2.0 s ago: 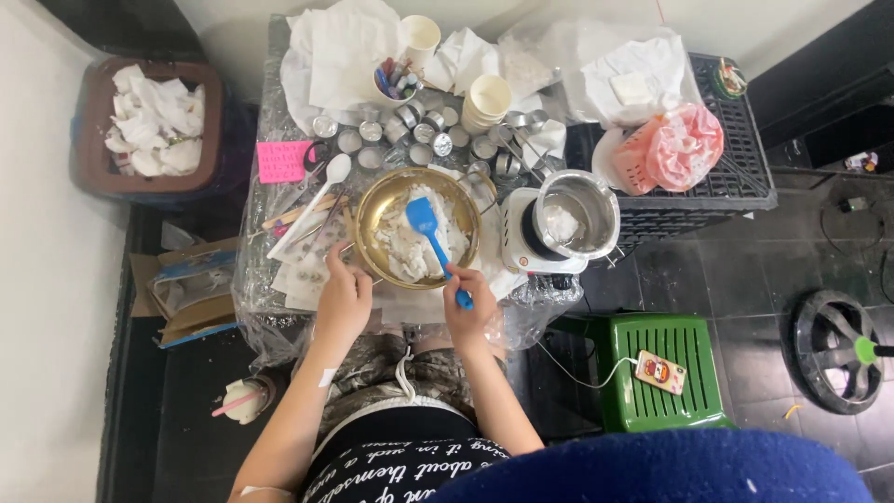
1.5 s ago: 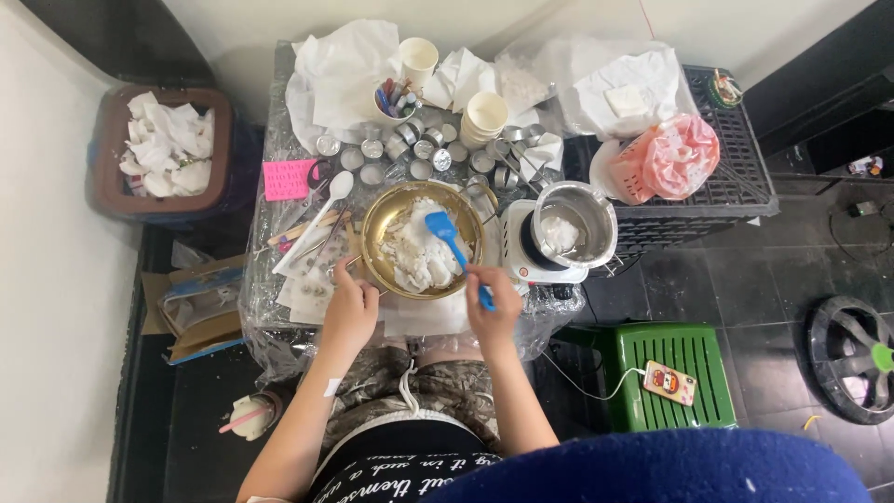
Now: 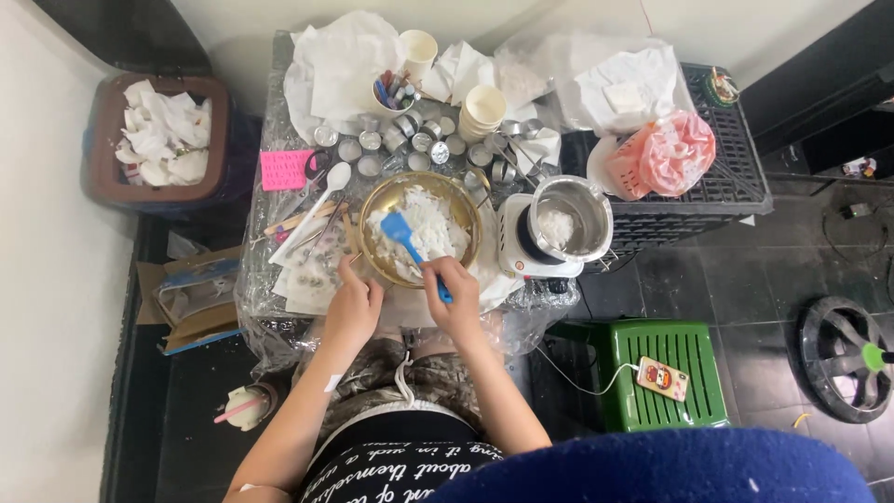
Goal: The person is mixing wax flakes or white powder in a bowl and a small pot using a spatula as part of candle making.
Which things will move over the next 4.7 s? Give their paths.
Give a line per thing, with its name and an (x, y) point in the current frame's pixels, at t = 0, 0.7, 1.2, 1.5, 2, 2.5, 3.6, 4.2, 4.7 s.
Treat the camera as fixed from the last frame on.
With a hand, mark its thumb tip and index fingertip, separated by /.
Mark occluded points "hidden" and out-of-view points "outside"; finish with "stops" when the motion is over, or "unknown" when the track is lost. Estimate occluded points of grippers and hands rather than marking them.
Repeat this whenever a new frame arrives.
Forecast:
blue spatula: (415, 254) (439, 256) (432, 248) (472, 265) (465, 277) (462, 268) (499, 287) (450, 287) (496, 270)
left hand: (374, 282)/(347, 257) (385, 284)/(354, 262) (378, 286)/(352, 263) (367, 279)/(347, 256) (365, 267)/(353, 235) (373, 279)/(354, 251) (357, 252)/(357, 239) (355, 256)/(351, 243) (347, 257)/(343, 244)
right hand: (431, 268)/(428, 267) (443, 273)/(445, 277) (450, 266)/(448, 265) (497, 264)/(491, 270) (480, 275)/(473, 281) (489, 279)/(483, 283) (523, 282)/(523, 293) (482, 287)/(472, 294) (527, 301)/(522, 302)

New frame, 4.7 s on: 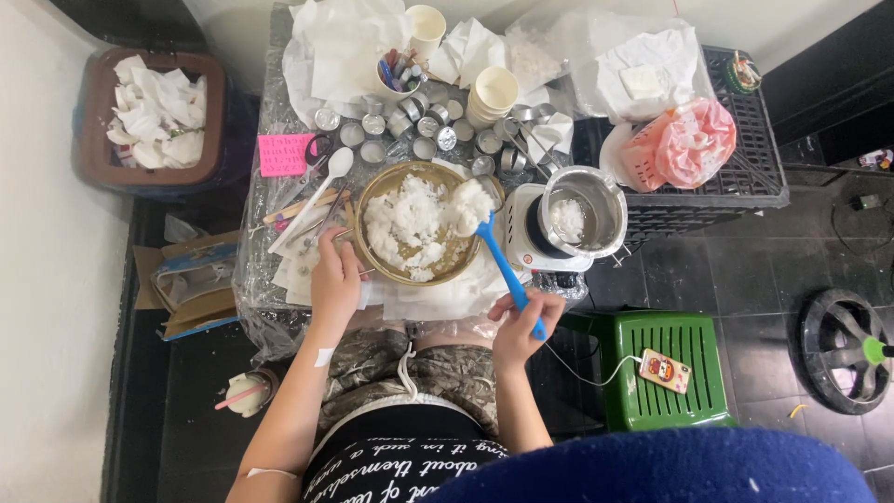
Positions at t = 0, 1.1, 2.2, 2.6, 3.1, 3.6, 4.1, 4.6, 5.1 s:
blue spatula: (501, 263) (435, 229) (456, 245) (417, 247) (473, 244) (435, 244) (425, 251) (465, 235) (477, 203)
left hand: (350, 245)/(345, 232) (350, 254)/(341, 234) (359, 260)/(342, 233) (365, 263)/(342, 242) (367, 260)/(343, 242) (370, 259)/(345, 243) (371, 261)/(344, 245) (370, 258)/(344, 241) (371, 270)/(346, 247)
right hand: (533, 296)/(528, 296) (444, 254)/(443, 240) (467, 258)/(466, 254) (422, 252)/(425, 251) (489, 229)/(480, 238) (446, 224)/(448, 235) (429, 229)/(432, 237) (475, 226)/(475, 225) (488, 198)/(485, 198)

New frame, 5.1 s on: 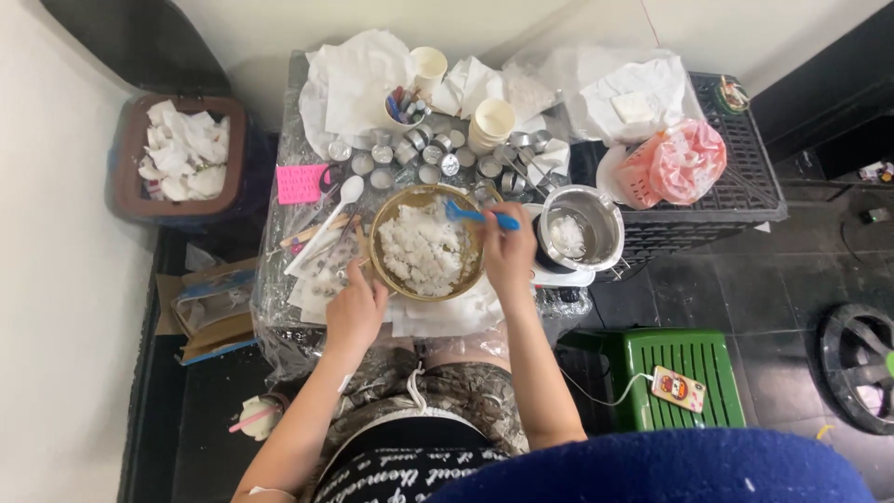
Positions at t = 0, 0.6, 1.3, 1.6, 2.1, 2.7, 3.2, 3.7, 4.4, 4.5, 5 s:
blue spatula: (479, 217) (486, 227) (469, 237) (485, 263) (486, 286) (474, 285) (471, 284) (472, 285) (490, 275) (491, 275) (468, 254)
left hand: (377, 284)/(353, 261) (371, 278)/(353, 254) (377, 277)/(358, 253) (373, 275)/(354, 249) (383, 272)/(371, 248) (393, 291)/(377, 261) (405, 275)/(404, 258) (413, 282)/(420, 258) (388, 280)/(370, 266) (387, 279)/(367, 262) (376, 270)/(362, 250)
right hand: (489, 212)/(487, 212) (481, 231)/(480, 230) (473, 253)/(473, 247) (490, 267)/(487, 264) (524, 279)/(507, 285) (507, 280)/(497, 286) (505, 280)/(495, 286) (504, 279)/(495, 286) (542, 277)/(523, 282) (543, 279)/(525, 284) (500, 262)/(490, 269)

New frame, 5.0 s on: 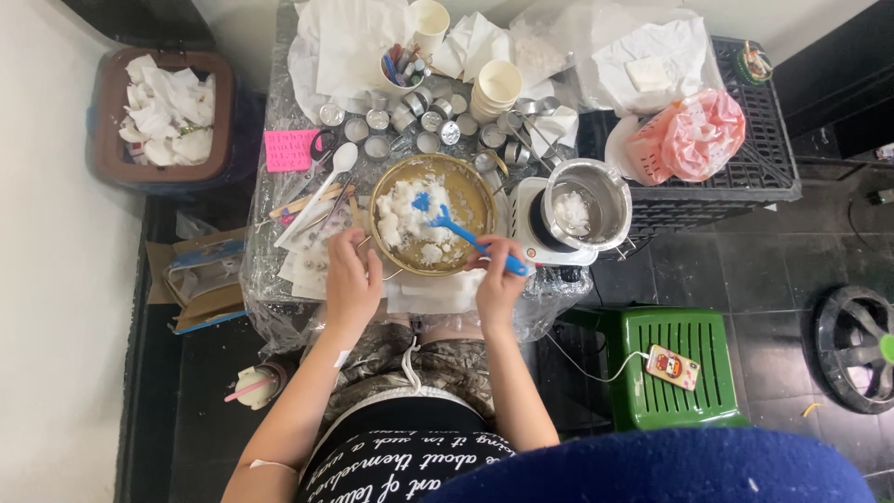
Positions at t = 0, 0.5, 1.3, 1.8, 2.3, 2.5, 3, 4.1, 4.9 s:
blue spatula: (468, 235) (465, 250) (431, 224) (493, 236) (490, 241) (455, 224) (478, 242) (480, 234) (443, 247)
left hand: (373, 252)/(358, 231) (369, 246)/(353, 228) (380, 252)/(370, 260) (394, 259)/(373, 270) (398, 260)/(376, 274) (401, 262)/(379, 276) (401, 263)/(383, 277) (391, 266)/(380, 258) (390, 266)/(378, 256)
right hand: (501, 244)/(490, 250) (502, 259)/(490, 266) (449, 228)/(441, 229) (530, 236)/(512, 237) (521, 242)/(509, 246) (471, 229)/(469, 234) (481, 244)/(483, 243) (478, 247)/(476, 243) (444, 277)/(447, 270)

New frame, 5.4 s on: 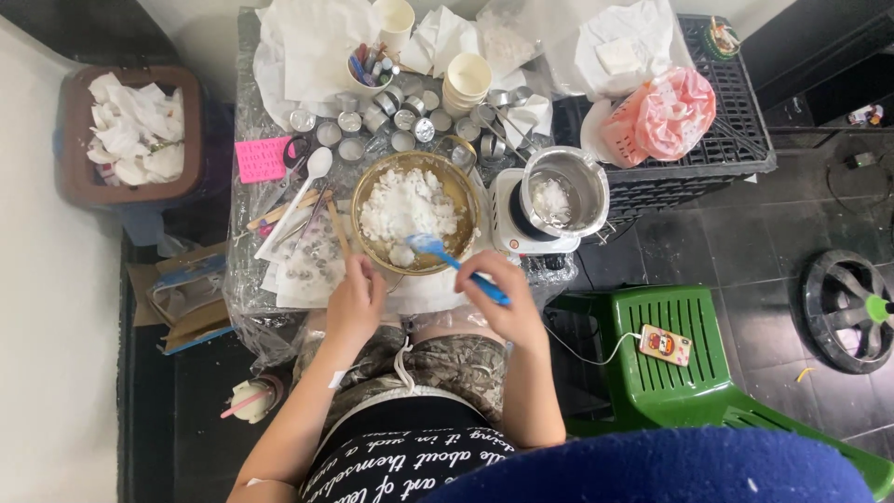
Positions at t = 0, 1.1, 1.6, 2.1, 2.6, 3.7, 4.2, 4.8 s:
blue spatula: (457, 265) (629, 219) (597, 208) (595, 218) (605, 228) (629, 222) (607, 243) (612, 222)
left hand: (378, 274)/(366, 264) (493, 148)/(508, 111) (472, 190)/(473, 176) (487, 232)/(469, 214) (498, 235)/(481, 214) (500, 241)/(482, 218) (502, 241)/(480, 223) (501, 242)/(488, 217)
right hand: (464, 284)/(462, 283) (668, 218)/(654, 222) (613, 211)/(603, 213) (619, 226)/(618, 221) (637, 237)/(636, 234) (674, 229)/(665, 228) (657, 254)/(643, 241) (661, 232)/(649, 224)

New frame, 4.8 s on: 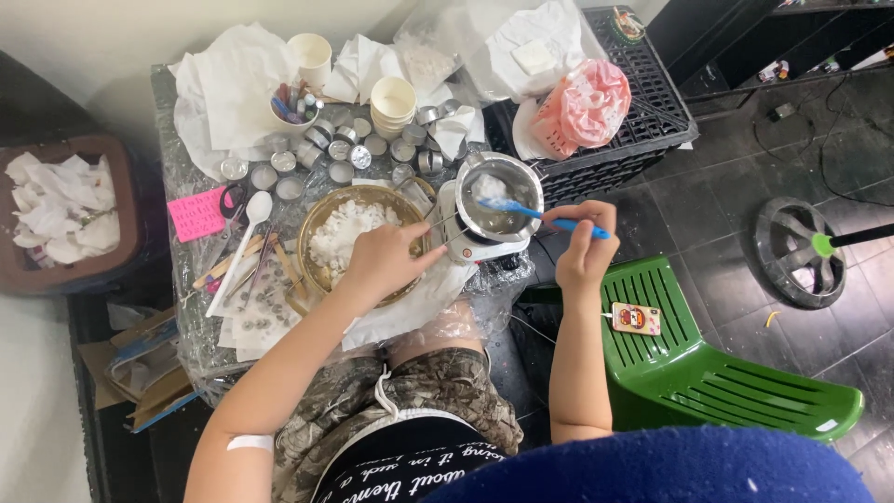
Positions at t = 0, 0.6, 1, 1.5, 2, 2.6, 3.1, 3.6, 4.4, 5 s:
blue spatula: (541, 215) (535, 226) (524, 218) (549, 197) (546, 207) (549, 219) (534, 211) (548, 214) (530, 214) (539, 213)
right hand: (586, 217)/(576, 211) (557, 219)/(545, 223) (563, 219)/(542, 219) (549, 215)/(561, 206) (547, 226)/(553, 218) (593, 186)/(573, 209) (577, 206)/(554, 217) (587, 208)/(566, 217) (554, 213)/(547, 220) (571, 211)/(559, 220)

